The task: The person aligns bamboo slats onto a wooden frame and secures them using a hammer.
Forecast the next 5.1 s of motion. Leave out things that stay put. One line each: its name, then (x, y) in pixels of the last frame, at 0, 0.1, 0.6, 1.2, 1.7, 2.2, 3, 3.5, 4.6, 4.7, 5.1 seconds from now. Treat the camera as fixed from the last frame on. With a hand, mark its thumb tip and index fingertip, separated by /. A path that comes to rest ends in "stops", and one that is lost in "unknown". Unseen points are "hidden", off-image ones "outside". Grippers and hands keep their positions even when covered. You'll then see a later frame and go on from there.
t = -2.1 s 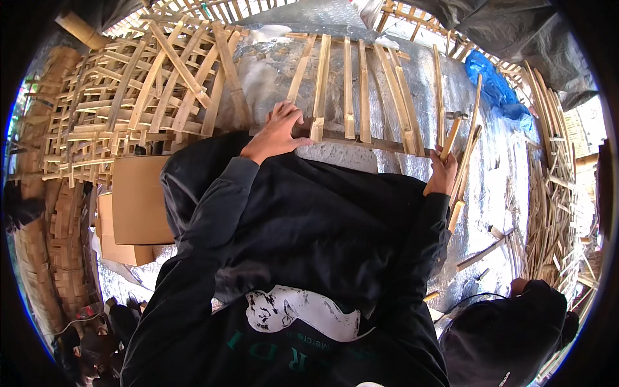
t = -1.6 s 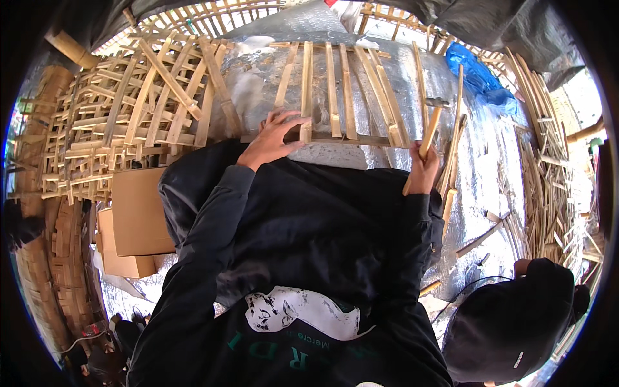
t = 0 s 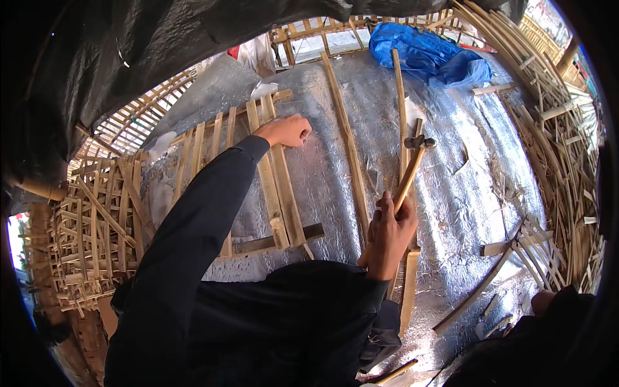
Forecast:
wooden-handled hammer: (406, 182) (409, 186) (411, 182) (276, 206) (233, 247) (226, 261) (211, 263) (215, 268) (211, 259) (213, 259) (210, 264)
left hand: (300, 140)/(299, 138) (303, 142)/(304, 139) (220, 158)/(219, 158) (192, 245)/(189, 242) (206, 248)/(203, 245) (208, 247)/(206, 242) (209, 248)/(207, 244) (210, 248)/(207, 243) (213, 260)/(209, 231) stops
right hand: (389, 192)/(385, 205) (391, 196)/(387, 208) (392, 189)/(390, 198) (267, 225)/(269, 230) (235, 272)/(243, 273) (232, 283)/(247, 286) (222, 287)/(230, 281) stops

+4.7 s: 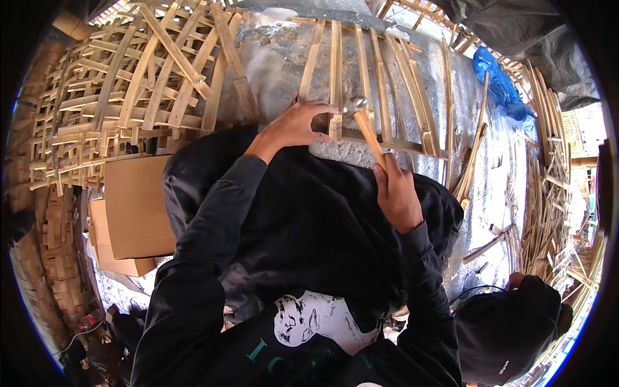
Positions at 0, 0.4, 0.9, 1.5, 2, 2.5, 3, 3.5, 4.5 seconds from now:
wooden-handled hammer: (369, 137) (360, 141) (364, 140) (368, 145) (370, 140) (358, 147) (362, 151) (378, 139) (378, 138)
right hand: (374, 167)/(382, 165) (371, 166)/(379, 164) (371, 167)/(381, 162) (369, 171)/(379, 171) (365, 170)/(375, 172) (362, 174)/(371, 177) (366, 175)/(376, 177) (370, 170)/(380, 172) (369, 168)/(380, 167)

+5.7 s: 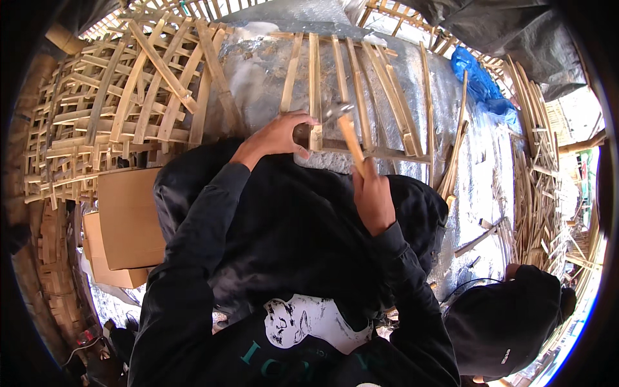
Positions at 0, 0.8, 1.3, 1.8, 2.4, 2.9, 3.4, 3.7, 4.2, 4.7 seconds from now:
wooden-handled hammer: (352, 143) (344, 152) (342, 149) (348, 155) (362, 175) (363, 181) (383, 208) (375, 200) (361, 192) (368, 182)
left hand: (307, 153)/(316, 124) (309, 151)/(316, 124) (307, 151)/(316, 124) (309, 152)/(317, 125) (290, 115)/(295, 106) (290, 99)/(292, 96) (258, 145)/(254, 136) (258, 120)/(257, 117) (264, 130)/(262, 130) (251, 140)/(245, 131)
right hand: (352, 170)/(362, 167) (347, 176)/(358, 174) (348, 174)/(359, 172) (347, 177)/(358, 179) (352, 196)/(361, 203) (347, 202)/(352, 208) (358, 230)/(364, 236) (349, 225)/(357, 230) (349, 219)/(356, 222) (358, 209)/(364, 216)

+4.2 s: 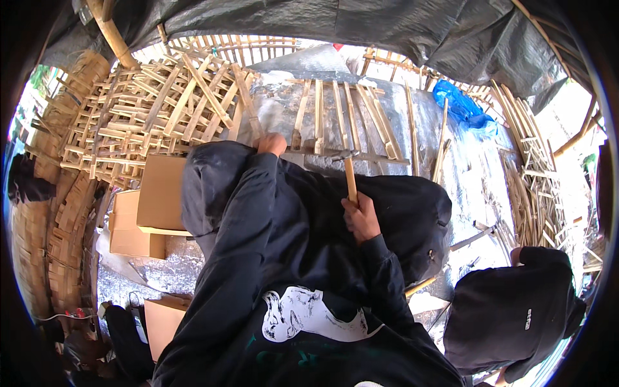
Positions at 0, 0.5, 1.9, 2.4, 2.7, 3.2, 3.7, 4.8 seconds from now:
wooden-handled hammer: (350, 179) (355, 171) (338, 162) (338, 163) (340, 162) (340, 160) (345, 158) (374, 145)
left hand: (281, 148)/(279, 149) (271, 156)/(266, 151) (308, 161)/(300, 137) stops
right hand: (343, 201)/(348, 204) (348, 191)/(353, 197) (343, 179)/(349, 179) (343, 180)/(349, 181) (343, 179)/(350, 181) (342, 180)/(349, 181) (344, 179)/(351, 181) (356, 157)/(356, 155)

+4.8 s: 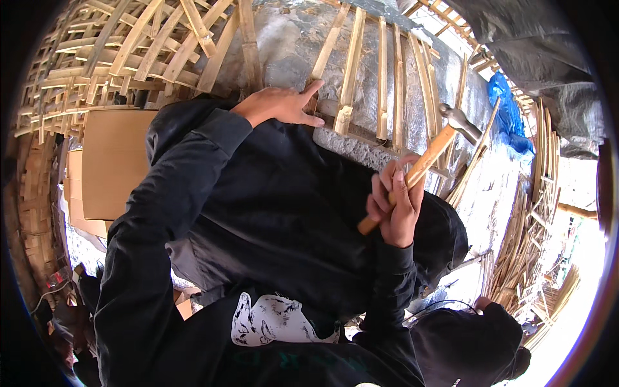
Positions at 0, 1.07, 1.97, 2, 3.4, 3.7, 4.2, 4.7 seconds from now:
wooden-handled hammer: (427, 161) (358, 142) (381, 145) (377, 146) (380, 145) (371, 143) (363, 146) (393, 146)
right hand: (395, 167)/(395, 160) (361, 173)/(364, 165) (363, 175)/(372, 171) (361, 176)/(369, 172) (363, 175)/(372, 175) (359, 176)/(368, 176) (358, 176)/(365, 177) (380, 170)/(382, 166)

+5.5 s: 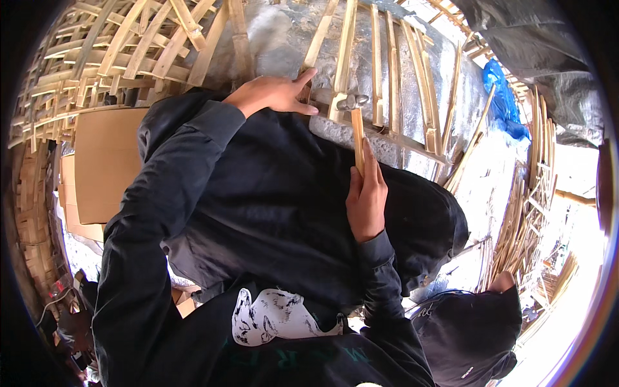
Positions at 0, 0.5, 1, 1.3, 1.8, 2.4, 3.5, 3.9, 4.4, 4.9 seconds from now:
wooden-handled hammer: (358, 134) (374, 128) (365, 131) (374, 127) (364, 136) (382, 122) (370, 130) (361, 135) (371, 129) (367, 131)
left hand: (314, 113)/(312, 68) (313, 112)/(311, 67) (315, 113)/(312, 68) (314, 113)/(312, 68) (314, 114)/(310, 68) (320, 115)/(317, 69) (311, 124)/(320, 69) (304, 120)/(318, 69) (301, 121)/(315, 70) (296, 120)/(310, 71)
right hand: (360, 167)/(372, 139) (369, 165)/(383, 137) (359, 168)/(369, 142) (364, 165)/(375, 139) (366, 167)/(371, 141) (375, 162)/(385, 134) (367, 165)/(375, 139) (369, 168)/(373, 142) (369, 164)/(377, 138) (360, 168)/(370, 141)

